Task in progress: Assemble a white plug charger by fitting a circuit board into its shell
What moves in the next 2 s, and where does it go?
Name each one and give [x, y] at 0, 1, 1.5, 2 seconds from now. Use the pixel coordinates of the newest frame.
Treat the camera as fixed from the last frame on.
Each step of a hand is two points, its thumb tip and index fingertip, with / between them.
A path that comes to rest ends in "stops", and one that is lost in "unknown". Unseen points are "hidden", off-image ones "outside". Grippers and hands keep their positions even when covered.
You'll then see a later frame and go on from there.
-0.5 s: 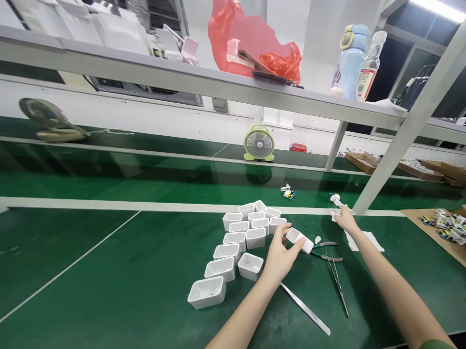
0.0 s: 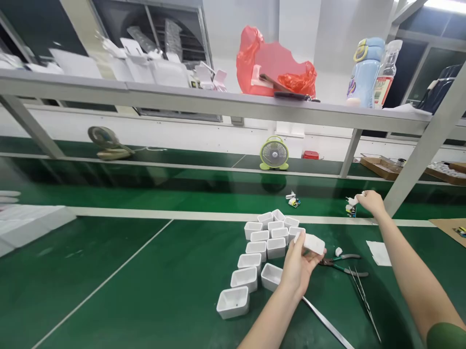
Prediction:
white charger shell: [313, 244] [329, 247] [352, 277] [351, 275]
circuit board with white plug cap: [352, 206] [368, 217] [371, 242] [376, 278]
left hand: [305, 228]/[307, 236] [337, 261]/[325, 231] [353, 289]/[357, 249] [357, 289]/[357, 249]
right hand: [352, 199]/[357, 201] [365, 222]/[354, 220] unknown

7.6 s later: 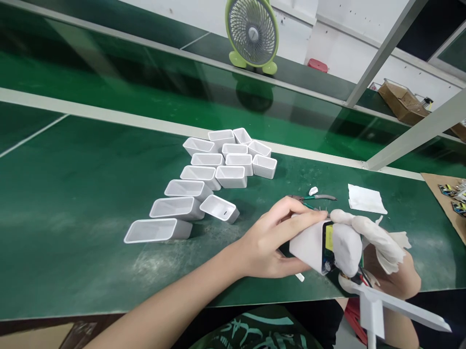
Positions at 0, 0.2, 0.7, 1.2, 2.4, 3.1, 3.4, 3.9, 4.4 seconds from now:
white charger shell: [309, 246] [309, 246] [269, 327] [220, 305] [219, 306] [218, 294] [216, 295] [231, 286] [244, 278]
circuit board with white plug cap: hidden [339, 247] [299, 324] [215, 297] [217, 299] [225, 287] [227, 290] [242, 280] [256, 270]
left hand: [320, 257]/[331, 216] [319, 258]/[330, 217] outside/[299, 266] [197, 345]/[199, 270] [212, 330]/[205, 333] outside/[150, 334] outside outside outside

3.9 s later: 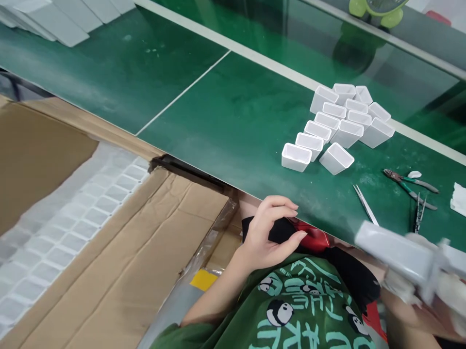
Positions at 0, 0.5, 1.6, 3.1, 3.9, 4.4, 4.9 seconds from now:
white charger shell: [339, 216] [351, 215] [353, 237] [372, 242] [443, 213] outside hidden
circuit board with white plug cap: [350, 215] [364, 213] [380, 234] [364, 249] [437, 227] outside hidden
metal tweezers: [366, 207] [366, 207] [366, 207] [399, 222] [426, 253] outside outside
left hand: [301, 230]/[297, 216] [312, 233]/[312, 222] [367, 301]/[359, 218] [371, 305]/[351, 229] [438, 283]/[457, 222] unknown

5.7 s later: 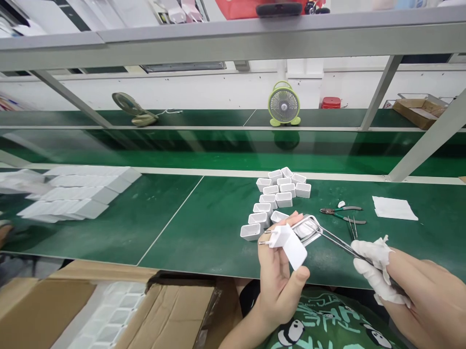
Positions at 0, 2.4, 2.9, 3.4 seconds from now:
white charger shell: [306, 231] [302, 244] [302, 242] [290, 243]
circuit board with white plug cap: [300, 237] [291, 245] [292, 244] [281, 244]
metal tweezers: [349, 248] hidden hidden [348, 225]
left hand: [301, 269]/[285, 223] [287, 275]/[293, 227] [294, 275]/[295, 227] [262, 291]/[274, 231]

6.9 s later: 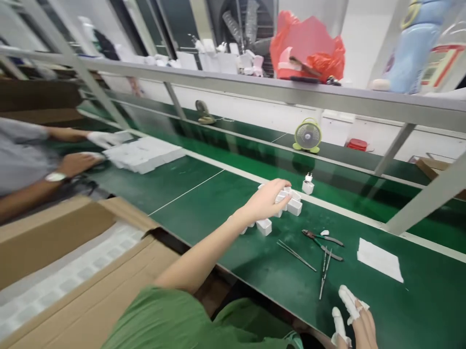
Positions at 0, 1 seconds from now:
left hand: [290, 197]/[291, 189] [293, 267]/[302, 268]
right hand: [342, 319]/[339, 295] [327, 229]/[330, 228]

